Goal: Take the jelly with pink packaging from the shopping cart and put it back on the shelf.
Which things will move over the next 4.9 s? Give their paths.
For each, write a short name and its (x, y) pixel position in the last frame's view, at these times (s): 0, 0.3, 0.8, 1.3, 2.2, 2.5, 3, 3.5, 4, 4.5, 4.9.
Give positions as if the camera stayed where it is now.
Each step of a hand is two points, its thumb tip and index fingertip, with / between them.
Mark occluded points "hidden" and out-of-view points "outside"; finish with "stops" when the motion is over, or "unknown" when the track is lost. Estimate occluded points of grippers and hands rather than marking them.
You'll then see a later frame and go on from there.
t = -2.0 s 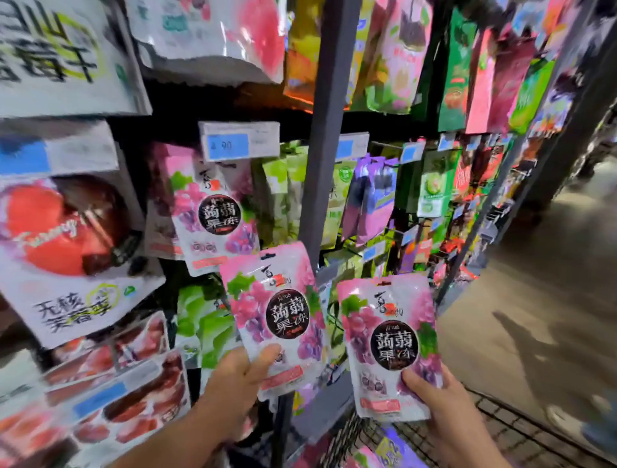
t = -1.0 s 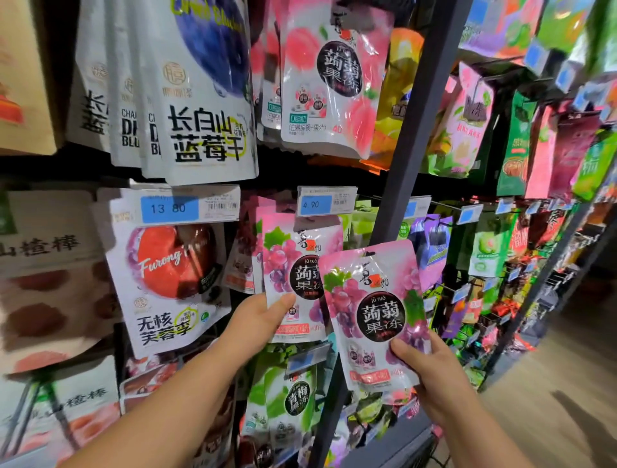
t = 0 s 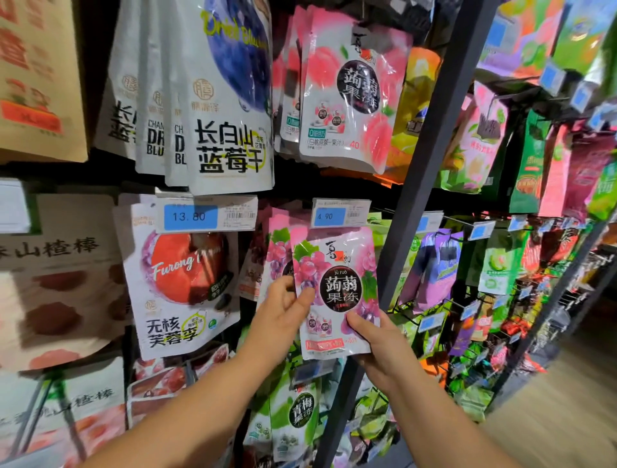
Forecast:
pink grape jelly pouch: (336, 291) (324, 288) (312, 281) (300, 275) (280, 267) stops
left hand: (313, 286)/(304, 285) (316, 292)/(305, 295) (306, 294)/(283, 277) (294, 281)/(265, 268) (364, 431)/(346, 432) outside outside outside outside outside outside
right hand: (341, 316)/(339, 306) (333, 310)/(330, 301) (315, 292)/(311, 304) (310, 278)/(321, 298) (385, 400)/(379, 428) outside outside outside outside outside outside

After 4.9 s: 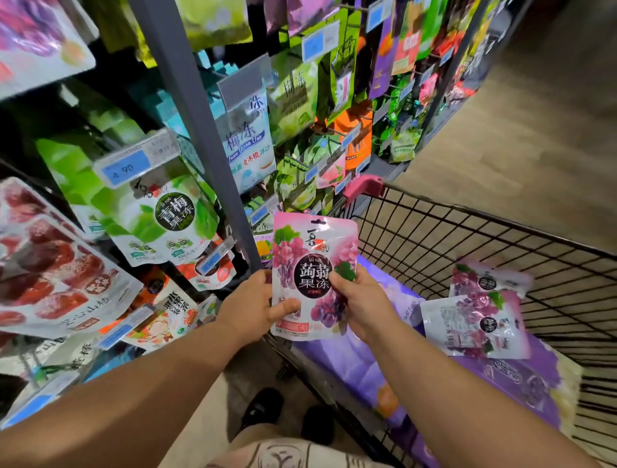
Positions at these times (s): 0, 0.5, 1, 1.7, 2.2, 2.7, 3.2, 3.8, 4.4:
pink grape jelly pouch: (313, 277) (309, 277) (301, 277) (304, 274) (308, 268) (307, 266) (308, 266) (298, 246) (103, 134)
pink grape jelly pouch: (475, 325) (475, 325) (483, 326) (457, 321) (377, 304) (381, 305) (382, 318) (406, 231) (217, 104)
left hand: (305, 298)/(296, 287) (294, 291)/(285, 281) (291, 291)/(283, 281) (296, 286)/(291, 283) (299, 282)/(286, 281) (298, 280)/(282, 269) (299, 281)/(287, 271) (286, 260)/(285, 271) (80, 165)/(95, 185)
right hand: (327, 277)/(326, 268) (325, 279)/(328, 274) (455, 298)/(468, 300) (488, 304)/(488, 304) (380, 302)/(384, 308) (388, 322)/(408, 301) (384, 343)/(389, 342) (397, 273)/(400, 258) (234, 190)/(249, 152)

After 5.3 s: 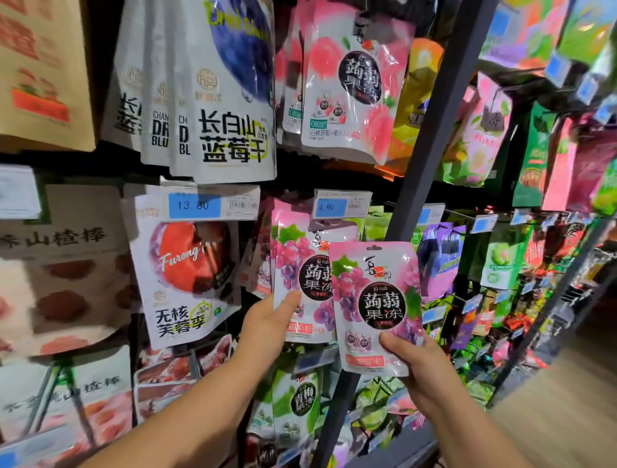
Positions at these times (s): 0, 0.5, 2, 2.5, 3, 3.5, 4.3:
pink grape jelly pouch: (310, 280) (301, 270) hidden hidden hidden hidden hidden
pink grape jelly pouch: (377, 307) (371, 301) (311, 264) stops
left hand: (298, 289)/(305, 293) (293, 278)/(294, 286) (306, 274)/(285, 242) (300, 279)/(278, 246) (304, 332)/(277, 310) outside outside
right hand: (374, 343)/(372, 319) (371, 335)/(369, 314) (326, 257)/(328, 283) (320, 259)/(330, 282) (339, 313)/(336, 329) (421, 435)/(419, 464) outside

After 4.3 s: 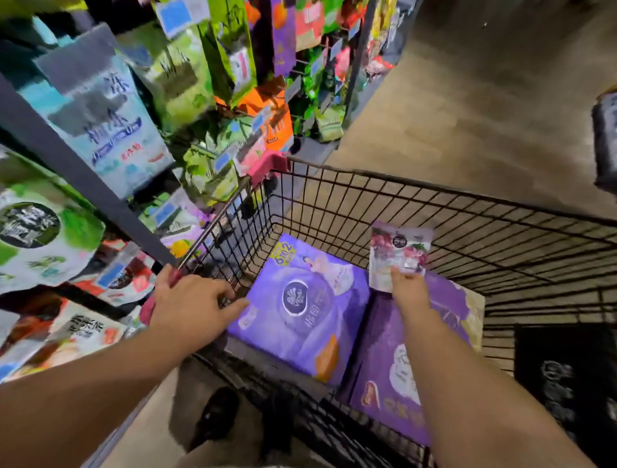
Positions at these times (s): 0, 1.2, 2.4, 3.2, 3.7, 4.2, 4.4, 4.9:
pink grape jelly pouch: (399, 257) (329, 277) (265, 266) outside hidden hidden hidden hidden
left hand: (250, 299)/(228, 299) (250, 296)/(226, 302) (250, 286)/(229, 299) (31, 183)/(52, 191) outside unknown
right hand: (390, 266)/(394, 283) (325, 303)/(333, 309) (274, 286)/(282, 283) (80, 186)/(90, 173) outside outside outside outside

